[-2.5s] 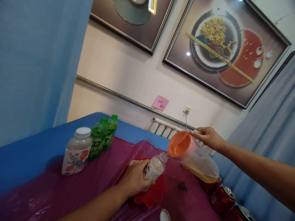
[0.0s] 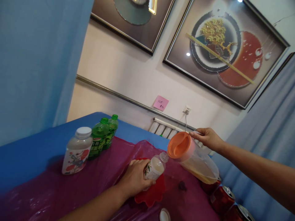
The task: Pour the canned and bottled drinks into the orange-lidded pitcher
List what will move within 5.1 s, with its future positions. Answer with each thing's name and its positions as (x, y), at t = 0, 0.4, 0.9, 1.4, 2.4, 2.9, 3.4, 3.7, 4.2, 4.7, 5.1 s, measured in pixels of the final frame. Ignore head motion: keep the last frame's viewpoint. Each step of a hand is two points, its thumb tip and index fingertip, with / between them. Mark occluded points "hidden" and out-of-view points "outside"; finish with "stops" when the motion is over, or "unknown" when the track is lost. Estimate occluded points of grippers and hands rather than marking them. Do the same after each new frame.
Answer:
clear pitcher with orange lid: (193, 157) (193, 157) (193, 157) (192, 158) (192, 159) (186, 162) (187, 169) (192, 169) (194, 167) stops
clear bottle with leaf-print label: (155, 169) (155, 169) (155, 168) (155, 169) (154, 169) (153, 167) (152, 164) (152, 162) (152, 163) (151, 161) (153, 164)
white cap of leaf-print bottle: (165, 215) (165, 215) (165, 215) (165, 215) (165, 215) (165, 215) (165, 215) (165, 215) (165, 215) (171, 185) (167, 145)
left hand: (154, 185)/(153, 168) (154, 185)/(153, 168) (154, 185)/(153, 169) (154, 185)/(153, 169) (153, 184)/(153, 168) (153, 182)/(152, 163) (151, 173)/(149, 158) (152, 171)/(150, 156) (153, 171)/(150, 157) (153, 168)/(151, 155) (152, 173)/(153, 156)
right hand: (189, 133)/(199, 140) (189, 133)/(199, 140) (189, 134)/(199, 140) (188, 134)/(199, 140) (188, 136)/(201, 141) (193, 139)/(201, 150) (204, 158)/(203, 169) (209, 162)/(206, 173) outside/(177, 207) (174, 189)/(169, 174) (169, 145)/(171, 145)

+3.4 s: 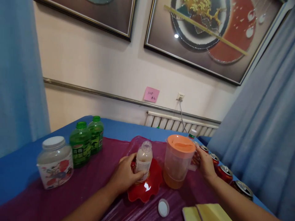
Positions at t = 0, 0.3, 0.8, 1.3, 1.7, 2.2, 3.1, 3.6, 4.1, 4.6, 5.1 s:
clear pitcher with orange lid: (178, 161) (183, 161) (185, 158) stops
white cap of leaf-print bottle: (163, 208) (163, 208) (163, 208) (163, 180) (155, 141) (154, 146) (154, 150) (153, 148) (152, 150) stops
left hand: (143, 171)/(141, 156) (144, 169)/(141, 153) (144, 169)/(141, 155) (143, 167)/(141, 153) (143, 172)/(143, 154) (143, 177)/(146, 157) stops
right hand: (196, 146)/(197, 157) (201, 149)/(200, 160) (178, 220)/(173, 200) (165, 186)/(158, 171) (155, 141)/(158, 141) (154, 148)/(153, 142) (150, 152)/(153, 146) (160, 149)/(157, 138) (160, 149)/(156, 140) (156, 150)/(155, 143) (156, 150)/(154, 146)

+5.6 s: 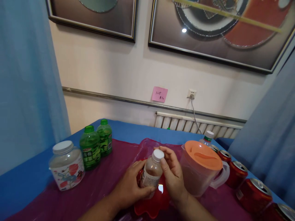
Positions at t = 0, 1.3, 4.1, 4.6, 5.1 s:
clear bottle with leaf-print label: (152, 174) (264, 218) (217, 156) stops
white cap of leaf-print bottle: (159, 155) (269, 164) (219, 146) stops
clear bottle with red floral label: (67, 168) (67, 168) hidden (70, 169) (145, 146)
white cap of floral bottle: (63, 147) hidden hidden (67, 141) (156, 138)
left hand: (151, 189)/(154, 165) (147, 166)/(146, 152) unknown
right hand: (163, 159)/(161, 149) (264, 165)/(250, 155) outside outside (167, 204)/(161, 195)

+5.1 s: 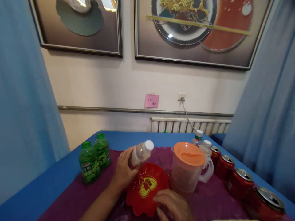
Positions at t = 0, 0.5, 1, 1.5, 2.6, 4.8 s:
clear bottle with red floral label: (139, 155) (147, 169) (149, 173) (149, 176) (150, 176) (147, 168)
white cap of floral bottle: (149, 145) (162, 175) (164, 183) (165, 186) (167, 184) (171, 218)
left hand: (138, 163)/(135, 149) (140, 173)/(144, 160) (141, 175)/(147, 163) (140, 176)/(147, 163) (139, 179)/(147, 164) (147, 178)/(142, 158)
right hand: (160, 203)/(154, 195) (159, 180)/(160, 170) (161, 188)/(163, 175) (162, 189)/(163, 177) (162, 189)/(167, 169) (213, 187)/(219, 182)

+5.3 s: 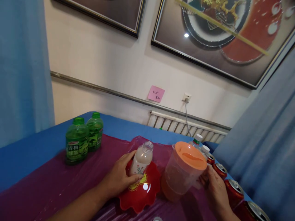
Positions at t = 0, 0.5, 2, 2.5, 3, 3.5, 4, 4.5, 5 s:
clear pitcher with orange lid: (183, 171) (185, 170) (177, 154) (178, 154) (178, 155) (177, 156) (177, 157) (178, 157) (179, 157)
clear bottle with red floral label: (141, 161) (141, 163) (140, 166) (140, 168) stops
left hand: (139, 175)/(138, 151) (137, 178)/(139, 153) (139, 185)/(140, 159) (139, 185)/(140, 162) (139, 187)/(140, 162) stops
right hand: (207, 166)/(201, 172) (204, 144)/(205, 156) (181, 123)/(195, 131) (180, 123)/(195, 129) (178, 125)/(194, 130) stops

